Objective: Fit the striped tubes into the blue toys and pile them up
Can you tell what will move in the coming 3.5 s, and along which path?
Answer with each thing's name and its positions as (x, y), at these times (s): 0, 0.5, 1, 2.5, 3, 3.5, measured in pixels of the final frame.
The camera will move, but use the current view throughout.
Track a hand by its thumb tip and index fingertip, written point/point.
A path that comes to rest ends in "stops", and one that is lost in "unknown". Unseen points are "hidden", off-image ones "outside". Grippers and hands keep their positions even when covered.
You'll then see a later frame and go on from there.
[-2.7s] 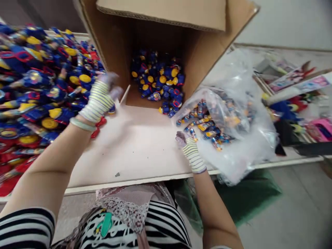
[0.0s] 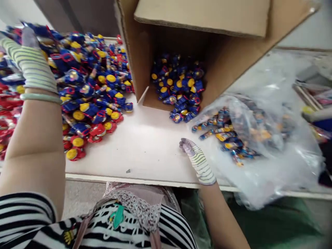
blue toy with yellow cap: hidden (177, 118) (161, 131) hidden hidden hidden
striped tube: hidden (204, 136) (175, 143) hidden hidden hidden
blue toy with yellow cap: hidden hidden hidden (181, 109) (178, 117) (161, 131)
striped tube: hidden hidden hidden hidden (206, 145) (175, 142)
right hand: (184, 143)/(182, 139) (206, 139)/(203, 133) (174, 146)/(175, 140) (213, 132)/(213, 127) (207, 145)/(207, 140) (173, 144)/(175, 139)

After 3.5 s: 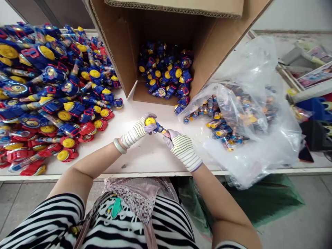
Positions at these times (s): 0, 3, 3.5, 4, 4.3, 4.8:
bunch of blue toys: (166, 71) hidden (166, 98) (159, 96) stops
striped tube: hidden hidden (198, 131) (190, 140) (187, 144) (163, 147)

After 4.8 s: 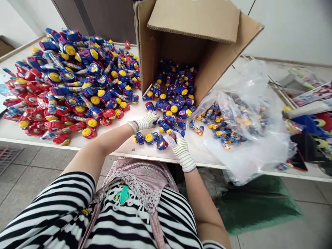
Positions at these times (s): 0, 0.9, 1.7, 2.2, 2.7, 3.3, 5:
blue toy with yellow cap: (155, 121) (160, 126) hidden hidden hidden hidden hidden
blue toy with yellow cap: (139, 138) (139, 138) (139, 138) (141, 137) (138, 122) (154, 124) (157, 125)
left hand: (156, 126)/(159, 120) (158, 118)/(163, 116) unknown
right hand: (169, 136)/(169, 132) (162, 134)/(158, 138) unknown

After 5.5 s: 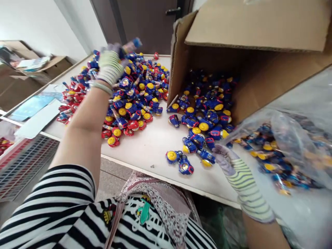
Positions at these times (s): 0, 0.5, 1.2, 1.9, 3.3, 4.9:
blue toy with yellow cap: (173, 156) (173, 158) (174, 149) (177, 153) hidden hidden
striped tube: hidden (231, 155) (193, 159) (184, 170) hidden hidden
blue toy with yellow cap: (185, 167) (185, 167) (185, 167) (185, 167) (185, 167) (178, 142)
left hand: (129, 56)/(120, 50) (171, 168)/(178, 155) (174, 140)/(179, 143) (186, 152)/(185, 150) (179, 148)/(177, 144) unknown

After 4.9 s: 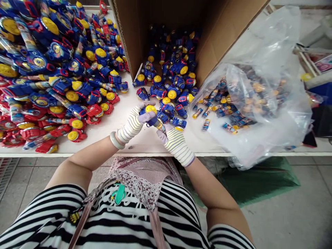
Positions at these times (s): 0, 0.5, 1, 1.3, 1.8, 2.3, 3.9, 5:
blue toy with yellow cap: (164, 116) (164, 116) (162, 117) (157, 120) (157, 125) (158, 127) hidden hidden
striped tube: hidden hidden (205, 126) (174, 130) (174, 132) (171, 136) hidden hidden
blue toy with yellow cap: (178, 123) (178, 123) (178, 123) (178, 123) (178, 123) (178, 123) (178, 123) (157, 121)
striped tube: hidden hidden hidden hidden hidden hidden (196, 114) (167, 136)
right hand: (157, 128)/(158, 130) (197, 122)/(197, 116) (201, 127)/(205, 122) (173, 131)/(173, 124) (170, 134)/(170, 126) (166, 136)/(168, 132) (198, 115)/(195, 112) (167, 129)/(160, 137)

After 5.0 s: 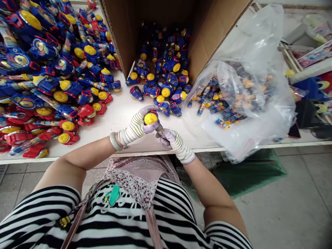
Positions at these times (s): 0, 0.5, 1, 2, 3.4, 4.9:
blue toy with yellow cap: (151, 120) (138, 108) hidden hidden hidden hidden
striped tube: (161, 134) (149, 125) hidden hidden hidden hidden
blue toy with yellow cap: (163, 108) (163, 108) (163, 108) (153, 117) hidden hidden
striped tube: hidden hidden (197, 110) (167, 129) hidden hidden
blue toy with yellow cap: (136, 93) (136, 93) (136, 93) (136, 93) (140, 90) (151, 122)
striped tube: hidden hidden hidden (223, 122) (216, 121) (163, 133)
left hand: (159, 123)/(157, 109) (146, 107)/(143, 95) (163, 106)/(164, 93) (160, 121)/(157, 114) (146, 93)/(139, 85) (156, 123)/(155, 116)
right hand: (161, 127)/(155, 135) (156, 126)/(151, 128) (196, 109)/(205, 106) (163, 132)/(166, 128) (215, 122)/(218, 118) (160, 130)/(157, 136)

